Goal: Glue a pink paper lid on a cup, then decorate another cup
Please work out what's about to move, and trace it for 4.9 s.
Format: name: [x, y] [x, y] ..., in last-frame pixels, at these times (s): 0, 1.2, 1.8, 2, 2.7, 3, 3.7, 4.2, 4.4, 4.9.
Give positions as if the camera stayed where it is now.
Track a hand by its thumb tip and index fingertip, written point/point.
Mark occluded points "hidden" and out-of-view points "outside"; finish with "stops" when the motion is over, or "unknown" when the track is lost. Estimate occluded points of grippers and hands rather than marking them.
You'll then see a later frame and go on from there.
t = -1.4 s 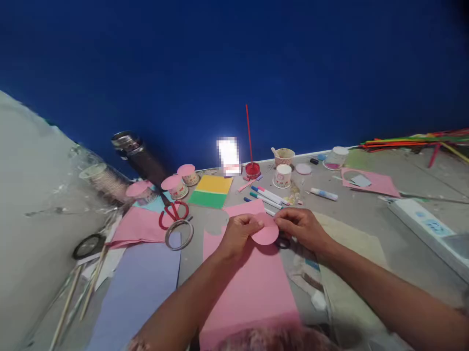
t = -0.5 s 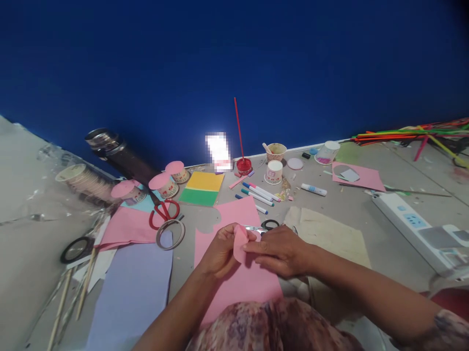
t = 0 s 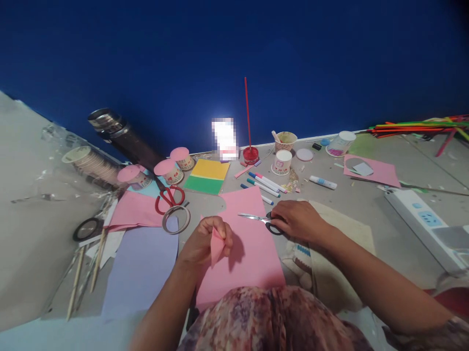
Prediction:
pink paper circle: [216, 247] [247, 260] [227, 233] [231, 228] [238, 226] [238, 228] [245, 227] [249, 243] [247, 245] [250, 242]
white and blue glue stick: [323, 182] [323, 182] [321, 181] [314, 178] [256, 220] [255, 218] [258, 218] [261, 228] stops
left hand: [220, 228]/[220, 238] [251, 256]/[251, 259] [232, 222]/[228, 227] [233, 214]/[232, 218] [240, 215]/[242, 217] [242, 216]/[243, 219] [242, 218]/[246, 220] [250, 233]/[250, 241] [252, 236]/[252, 241] [251, 233]/[254, 235]
right hand: [270, 219]/[274, 221] [268, 200]/[270, 201] [326, 182]/[326, 184] [312, 183]/[311, 183] [261, 224]/[258, 221] [262, 221]/[255, 219] [262, 222]/[256, 214] [270, 230]/[261, 224] [271, 229]/[260, 223] [276, 225]/[259, 226]

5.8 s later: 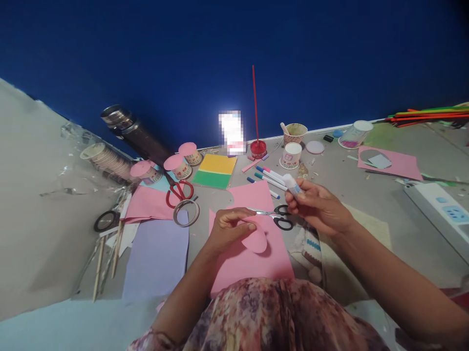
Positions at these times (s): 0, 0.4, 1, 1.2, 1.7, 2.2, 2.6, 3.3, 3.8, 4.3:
pink paper circle: [254, 237] [257, 232] [260, 232] [262, 234] [267, 232] [264, 228] [259, 222] [259, 217] stops
white and blue glue stick: [295, 188] [282, 209] [291, 204] [285, 212] [286, 210] [285, 219] [283, 206] [273, 214] stops
left hand: [259, 226]/[256, 224] [260, 223]/[257, 224] [258, 223]/[253, 230] [260, 225]/[256, 232] [263, 221]/[261, 220] [267, 220]/[267, 221] [264, 214]/[264, 217] [261, 209]/[265, 212] [260, 209]/[258, 224] [259, 210]/[260, 223]
right hand: [293, 195]/[288, 190] [268, 219]/[264, 211] [272, 209]/[274, 213] [267, 219]/[271, 219] [270, 216]/[280, 222] [272, 220]/[270, 224] [274, 211]/[271, 202] [268, 215]/[269, 208] stops

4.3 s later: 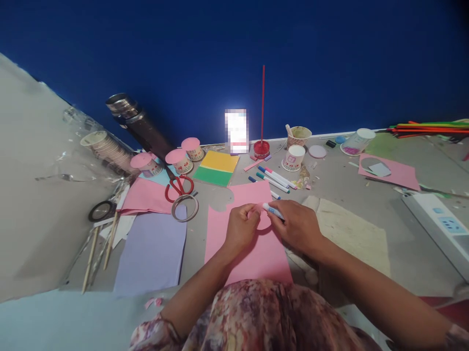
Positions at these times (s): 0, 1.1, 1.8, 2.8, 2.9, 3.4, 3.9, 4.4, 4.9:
pink paper circle: [262, 216] [266, 221] stops
white and blue glue stick: [275, 212] [291, 196] [285, 208] [289, 240] [289, 241] [290, 243] [291, 243] [293, 239] [289, 240]
left hand: [260, 209]/[260, 222] [267, 223]/[269, 208] [271, 223]/[268, 208] [266, 222]/[272, 216] [265, 222]/[272, 217] [266, 222]/[274, 222] [267, 223]/[274, 224] [263, 222]/[272, 221] [263, 223]/[269, 221]
right hand: [269, 211]/[268, 207] [277, 204]/[281, 200] [278, 214]/[282, 217] [279, 220]/[270, 221] [279, 221]/[269, 221] [278, 223]/[272, 226] [279, 223]/[276, 229] [277, 221]/[275, 221] [279, 219]/[277, 224]

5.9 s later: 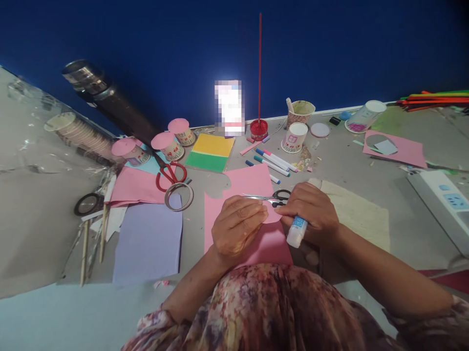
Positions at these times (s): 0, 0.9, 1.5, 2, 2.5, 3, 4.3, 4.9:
pink paper circle: [270, 214] [270, 214] [270, 213] [268, 205] [266, 198] [272, 202] [263, 195] [268, 187]
white and blue glue stick: [298, 229] [305, 231] [304, 239] [297, 221] [286, 225] [306, 187] [297, 188] [302, 180]
left hand: [265, 218]/[272, 218] [259, 213]/[264, 203] [261, 215]/[269, 214] [262, 210]/[270, 211] [265, 197]/[260, 205] [270, 207]/[270, 202] [273, 202]/[270, 199] [257, 192]/[259, 190]
right hand: [279, 210]/[277, 215] [284, 214]/[280, 213] [283, 219]/[273, 218] [278, 202]/[276, 206] [278, 205]/[271, 207] [284, 195]/[285, 201] [275, 194]/[278, 201] [279, 182]/[286, 192]

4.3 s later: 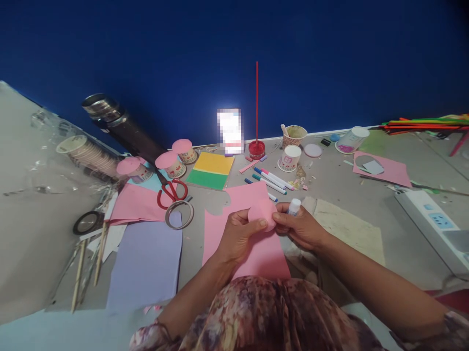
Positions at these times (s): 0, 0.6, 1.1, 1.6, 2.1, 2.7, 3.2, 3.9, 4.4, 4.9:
pink paper circle: [262, 215] [267, 207] [264, 213] [264, 220] [265, 222] [264, 214] [265, 214] [269, 214] [248, 203] [251, 208]
white and blue glue stick: [294, 209] [298, 201] [295, 204] [292, 207] [292, 207] [299, 200] [300, 204] [299, 240] [328, 176] [321, 174]
left hand: [272, 223]/[269, 219] [257, 214]/[259, 211] [256, 210]/[257, 216] [271, 221]/[270, 217] [272, 225]/[272, 219] [266, 220]/[256, 224] [260, 217]/[256, 222] [263, 225]/[270, 230] [244, 202]/[240, 207] [247, 205]/[242, 206]
right hand: [274, 214]/[277, 220] [277, 203]/[284, 212] [276, 209]/[282, 214] [272, 214]/[275, 217] [273, 214]/[277, 217] [281, 205]/[280, 209] [280, 210]/[276, 212] [278, 225]/[275, 228] [311, 171]/[313, 182] [303, 176]/[305, 176]

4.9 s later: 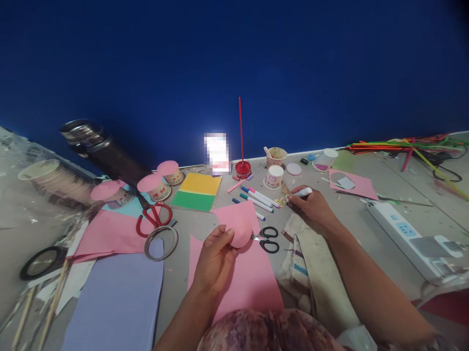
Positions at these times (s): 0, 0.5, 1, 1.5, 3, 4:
white and blue glue stick: [303, 193] [279, 189] [278, 190] [281, 190] [268, 216] [248, 227]
left hand: [235, 229]/[231, 230] [229, 226]/[226, 229] [227, 228]/[223, 234] [231, 248]/[242, 249] [231, 227]/[221, 212] [240, 224]/[246, 216]
right hand: [287, 195]/[289, 195] [275, 196]/[279, 196] [297, 194]/[297, 194] [277, 197]/[285, 187] [261, 220]/[259, 211] [245, 230]/[244, 224]

